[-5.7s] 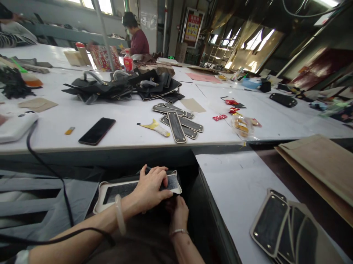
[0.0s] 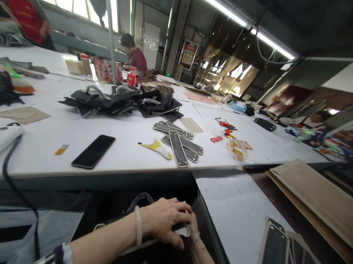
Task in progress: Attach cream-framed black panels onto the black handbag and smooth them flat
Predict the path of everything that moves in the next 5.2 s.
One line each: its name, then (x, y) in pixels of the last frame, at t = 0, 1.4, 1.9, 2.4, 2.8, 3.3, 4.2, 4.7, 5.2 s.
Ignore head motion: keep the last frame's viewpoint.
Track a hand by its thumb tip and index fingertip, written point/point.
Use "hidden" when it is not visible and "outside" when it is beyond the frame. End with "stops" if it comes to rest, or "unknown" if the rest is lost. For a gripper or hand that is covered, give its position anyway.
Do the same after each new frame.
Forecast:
black handbag with cream-framed panel: (142, 236) (150, 239) (148, 222) (149, 224) (148, 226) stops
yellow scraper tool: (157, 148) hidden hidden (203, 225) (203, 246) (195, 236) (192, 239) (190, 235) (187, 237)
left hand: (186, 250)/(195, 228) (185, 250)/(198, 221) (206, 217)/(192, 238) (200, 223)/(190, 231) (182, 232)/(194, 228) (184, 230)/(197, 221) (185, 227)/(198, 209) (184, 225)/(198, 208) (182, 226)/(198, 210)

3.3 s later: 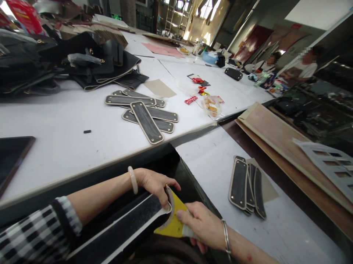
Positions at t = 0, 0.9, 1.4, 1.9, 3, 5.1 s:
black handbag with cream-framed panel: (121, 232) (124, 230) (123, 230) (123, 230) (104, 250) (116, 248)
yellow scraper tool: (178, 221) (175, 221) (172, 220) (170, 223) (156, 237) hidden
left hand: (166, 215)/(180, 191) (167, 211)/(180, 180) (165, 210)/(180, 179) (164, 211)/(180, 180) (157, 192)/(162, 184) (157, 192)/(154, 206)
right hand: (177, 211)/(182, 225) (175, 211)/(178, 228) (174, 211)/(177, 228) (171, 213)/(174, 230) (161, 205)/(150, 238) unknown

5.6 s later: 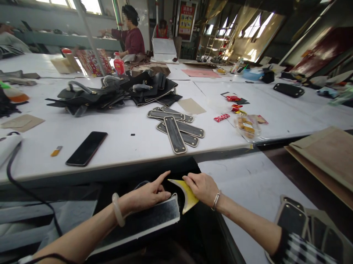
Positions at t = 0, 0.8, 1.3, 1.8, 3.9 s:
black handbag with cream-framed panel: (138, 224) (138, 225) (138, 226) (135, 228) (118, 233)
yellow scraper tool: (189, 195) (186, 199) (185, 203) (184, 208) hidden
left hand: (169, 195)/(168, 173) (171, 195)/(175, 196) (171, 196)/(174, 198) (171, 197)/(172, 202) (79, 235)/(97, 214)
right hand: (183, 179)/(189, 188) (171, 180)/(181, 185) (172, 182)/(182, 189) (173, 185)/(182, 195) unknown

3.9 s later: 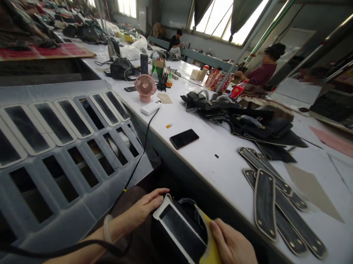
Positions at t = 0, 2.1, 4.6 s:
black handbag with cream-framed panel: (181, 233) (165, 207) (196, 241)
yellow scraper tool: hidden (174, 206) (148, 231)
left hand: (164, 198)/(170, 192) (173, 196)/(172, 211) (166, 175)/(172, 187)

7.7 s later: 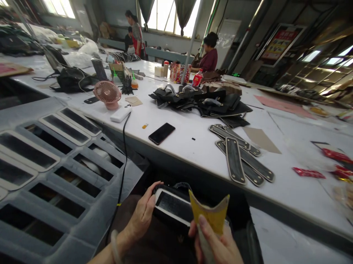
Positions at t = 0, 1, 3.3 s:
black handbag with cream-framed panel: (179, 209) (187, 212) (190, 216)
yellow scraper tool: (208, 224) (206, 153) (206, 153)
left hand: (153, 193)/(160, 183) (159, 185)/(164, 182) (170, 199)/(173, 177)
right hand: (201, 204)/(194, 219) (238, 196)/(226, 196) unknown

